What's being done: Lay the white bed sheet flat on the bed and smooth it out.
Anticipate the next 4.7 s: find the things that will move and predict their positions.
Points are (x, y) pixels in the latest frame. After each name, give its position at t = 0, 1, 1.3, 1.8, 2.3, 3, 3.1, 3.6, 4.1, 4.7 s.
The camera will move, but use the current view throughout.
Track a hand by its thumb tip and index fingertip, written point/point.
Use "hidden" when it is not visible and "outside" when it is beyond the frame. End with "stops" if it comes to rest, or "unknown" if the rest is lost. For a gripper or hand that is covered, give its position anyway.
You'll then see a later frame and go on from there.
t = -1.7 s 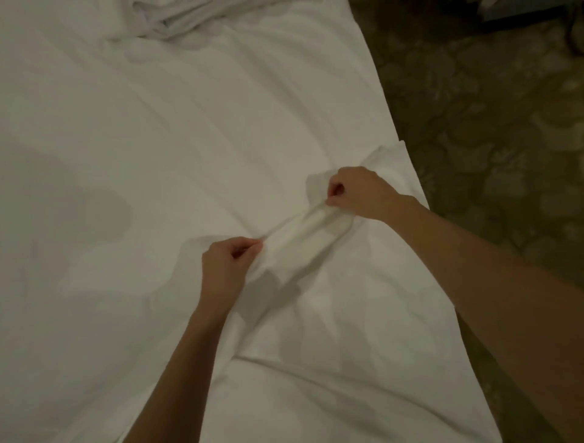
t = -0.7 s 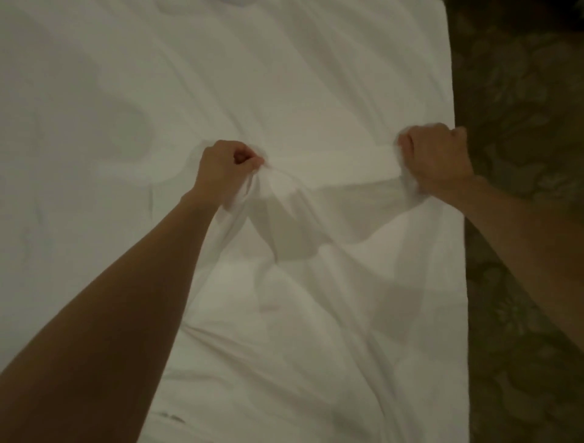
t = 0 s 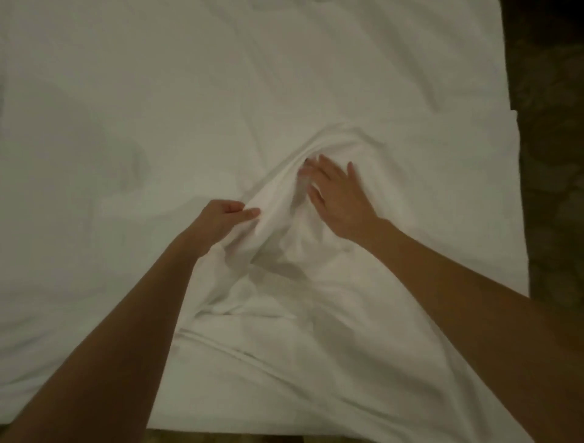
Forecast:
white bed sheet: (306, 297) (251, 293) (240, 276) (224, 242) (211, 248) (206, 261) (202, 265) (204, 292) (221, 301) (214, 316)
left hand: (260, 211)/(257, 221) (240, 271)/(237, 273) (200, 217)/(207, 220) (190, 110)/(189, 112) (172, 169)/(161, 137) (157, 354)/(164, 328) (160, 356)/(166, 338) (156, 396)/(155, 409) (179, 401)/(199, 371) (228, 433)/(215, 441)
right hand: (309, 187)/(302, 171) (236, 213)/(259, 214) (242, 192)/(257, 195) (252, 110)/(263, 111) (268, 160)/(275, 128) (244, 386)/(253, 369) (241, 392)/(254, 370) (245, 409)/(251, 404) (306, 430)/(293, 392) outside/(318, 433)

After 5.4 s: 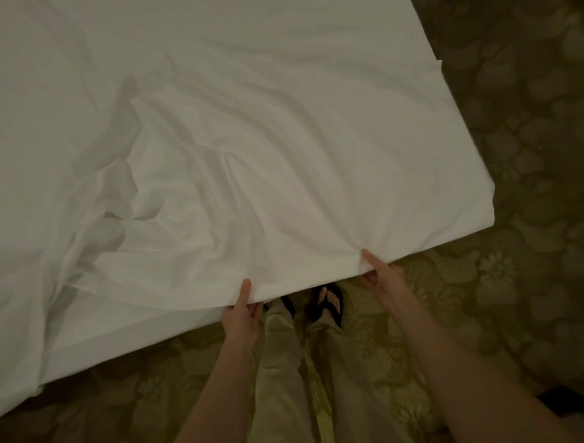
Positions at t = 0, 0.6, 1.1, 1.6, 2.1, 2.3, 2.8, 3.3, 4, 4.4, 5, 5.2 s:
white bed sheet: (214, 196) (225, 196) (194, 196) (176, 204) (162, 210) (138, 210) (155, 206) (139, 196) (116, 197) (87, 195) (83, 211) (76, 211)
left hand: (251, 281)/(247, 283) (307, 259)/(302, 261) (159, 269)/(174, 265) (124, 273)/(139, 272) (103, 293)/(121, 306) (57, 227)/(78, 236) (81, 139)/(93, 150) (73, 133)/(79, 143) (51, 85)/(60, 96) outside/(33, 164) (31, 179)/(31, 177) (13, 173)/(6, 194)
right hand: (360, 251)/(362, 254) (477, 198)/(452, 211) (275, 257)/(284, 252) (249, 263)/(270, 265) (203, 302)/(210, 324) (142, 255)/(148, 277) (100, 70)/(114, 82) (103, 72)/(106, 72) (89, 66)/(109, 80) (73, 63)/(96, 76) (18, 117)/(51, 129) (16, 111)/(50, 125)

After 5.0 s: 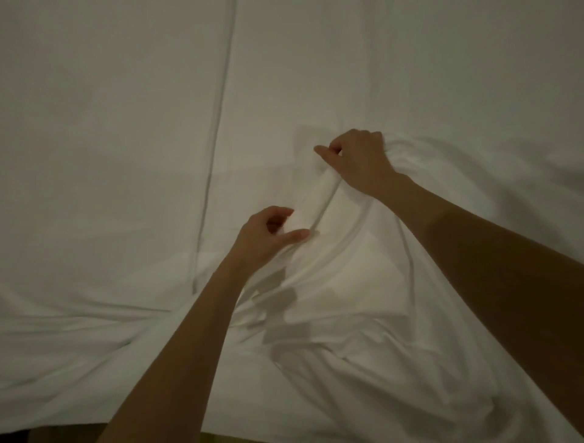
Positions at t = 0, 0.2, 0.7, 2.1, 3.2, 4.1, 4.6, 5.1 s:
white bed sheet: (342, 292) (340, 293) (282, 268) (284, 267) (280, 281) (276, 306) (277, 292) (278, 301)
left hand: (308, 231)/(297, 219) (296, 219)/(279, 242) (250, 123)/(241, 128) (265, 147)/(240, 110) (240, 334)/(226, 301) (264, 371)/(260, 347) (281, 374)/(280, 348) (286, 369)/(283, 372)
right hand: (318, 141)/(337, 165) (319, 132)/(335, 157) (332, 106)/(342, 127) (335, 134)/(339, 109) (367, 333)/(379, 292) (334, 404)/(342, 384) (354, 381)/(363, 380) (365, 424)/(361, 415)

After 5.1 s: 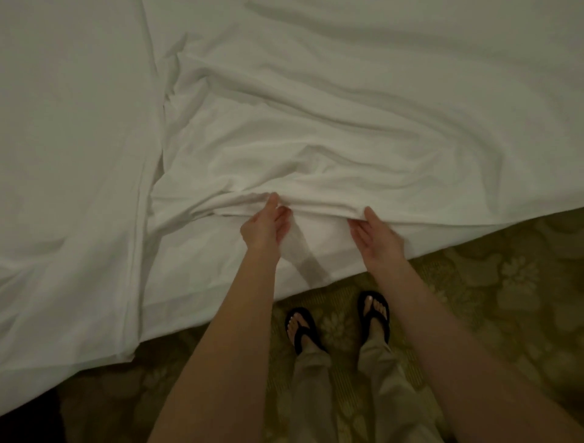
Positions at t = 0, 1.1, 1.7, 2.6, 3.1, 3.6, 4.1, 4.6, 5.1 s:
white bed sheet: (251, 146) (279, 156) (291, 157) (287, 154) (243, 164) (211, 173) (182, 178) (138, 185) (103, 187)
left hand: (280, 195)/(281, 207) (266, 205)/(258, 205) (309, 231)/(309, 231) (282, 221)/(289, 219) (195, 219)/(209, 216) (156, 250)/(163, 253) (98, 268)/(126, 266) outside outside
right hand: (363, 209)/(360, 211) (435, 195)/(421, 205) (464, 203)/(460, 203) (382, 213)/(377, 217) (254, 225)/(261, 223) (241, 233)/(249, 229) (137, 221)/(145, 244) (83, 156)/(111, 181) (65, 99)/(66, 110)

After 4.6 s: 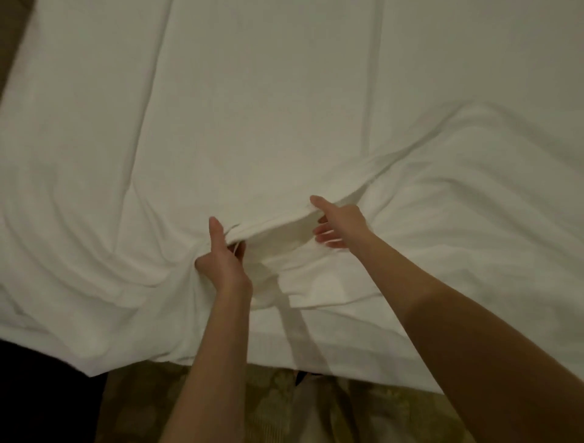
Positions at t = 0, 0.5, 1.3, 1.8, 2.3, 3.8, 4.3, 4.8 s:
white bed sheet: (351, 242) (301, 221) (277, 184) (273, 177) (285, 181) (359, 175) (337, 186) (310, 201)
left hand: (217, 217)/(219, 233) (201, 125)/(205, 144) (223, 98)/(229, 106) (222, 68)/(231, 73) (275, 92)/(271, 101) (290, 91)/(273, 67) (291, 216)/(284, 203) (274, 277)/(270, 257)
right hand: (311, 196)/(316, 221) (301, 135)/(297, 145) (309, 119)/(318, 120) (313, 79)/(316, 89) (310, 81)/(316, 88) (441, 90)/(448, 76) (353, 188)/(357, 173) (319, 276)/(326, 264)

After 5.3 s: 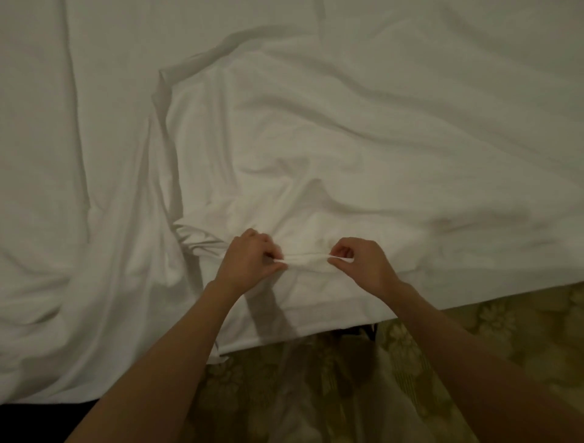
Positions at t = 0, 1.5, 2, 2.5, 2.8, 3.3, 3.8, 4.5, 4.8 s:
white bed sheet: (287, 174) (312, 193) (308, 189) (308, 202) (309, 199) (314, 199) (327, 204) (344, 205) (343, 200)
left hand: (286, 264)/(281, 258) (279, 288)/(276, 270) (289, 263)/(288, 272) (275, 315)/(274, 309) (270, 298)/(268, 293) (340, 298)/(333, 294) (371, 293)/(363, 290) (354, 290)/(356, 285) (324, 285)/(328, 282)
right hand: (327, 259)/(330, 257) (389, 267)/(386, 269) (392, 258)/(391, 265) (388, 283)/(384, 289) (399, 278)/(396, 282) (421, 283)/(420, 286) (478, 267)/(469, 278) (528, 261)/(513, 261) (476, 253)/(461, 254)

